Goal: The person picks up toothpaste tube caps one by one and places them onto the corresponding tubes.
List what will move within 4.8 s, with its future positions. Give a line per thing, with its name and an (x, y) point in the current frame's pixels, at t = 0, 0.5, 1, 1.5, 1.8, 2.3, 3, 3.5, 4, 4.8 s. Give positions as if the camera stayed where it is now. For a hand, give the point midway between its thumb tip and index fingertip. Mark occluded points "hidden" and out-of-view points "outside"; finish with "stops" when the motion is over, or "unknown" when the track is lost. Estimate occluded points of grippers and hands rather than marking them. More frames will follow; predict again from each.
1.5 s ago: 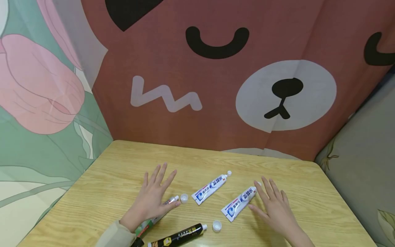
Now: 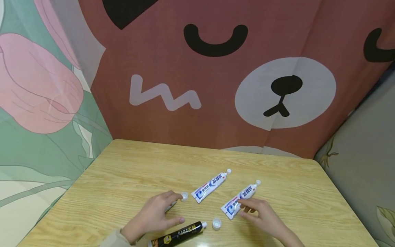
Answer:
black toothpaste tube: (178, 235) (178, 235) (178, 235) (178, 235) (178, 235) (181, 234) (181, 233) (181, 234) (181, 232) (186, 225)
left hand: (186, 209) (190, 222) (191, 228) (192, 232) (191, 233) (189, 238) (187, 239) (186, 240) (188, 237) (193, 226)
right hand: (240, 208) (235, 213) (229, 218) (223, 224) (221, 226) (219, 230) (216, 230) (218, 230) (220, 228) (219, 223)

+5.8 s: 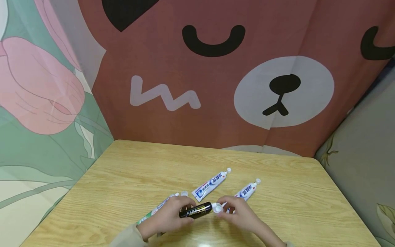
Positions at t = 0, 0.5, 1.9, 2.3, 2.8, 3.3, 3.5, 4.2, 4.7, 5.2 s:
black toothpaste tube: (187, 213) (187, 212) (192, 214) (190, 215) (190, 216) (192, 218) (193, 217) (193, 214) (194, 216) (194, 218)
white toothpaste cap: (217, 208) (218, 205) (223, 209) (220, 208) (220, 209) (222, 209) (224, 208) (223, 202) (223, 205) (224, 208)
right hand: (218, 212) (218, 209) (226, 208) (224, 207) (223, 206) (226, 206) (226, 204) (228, 199) (227, 203) (227, 204)

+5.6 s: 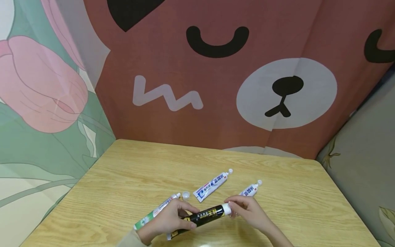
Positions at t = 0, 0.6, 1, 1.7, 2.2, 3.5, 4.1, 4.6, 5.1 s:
black toothpaste tube: (196, 219) (196, 219) (196, 219) (195, 228) stops
white toothpaste cap: (226, 209) (227, 209) (225, 207) (221, 212) (221, 215) stops
left hand: (200, 222) (200, 222) (199, 222) (186, 240) (185, 238) (163, 202) (163, 206) (165, 210) (164, 210)
right hand: (229, 204) (229, 209) (227, 208) (223, 215) (224, 216) (199, 187) (187, 191) (187, 195) (188, 196)

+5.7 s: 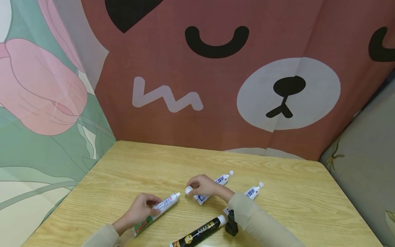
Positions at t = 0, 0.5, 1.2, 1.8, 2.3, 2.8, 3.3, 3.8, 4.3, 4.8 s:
green and white toothpaste tube: (157, 211) (158, 204) (160, 201) (162, 200) (163, 200) (163, 199) (163, 200) (164, 200) stops
left hand: (163, 208) (163, 203) (165, 199) (168, 197) (168, 197) (168, 197) (168, 197) (169, 198) stops
right hand: (189, 192) (191, 187) (189, 182) (187, 182) (188, 183) (188, 184) (187, 186) (189, 187) (192, 185) (192, 182)

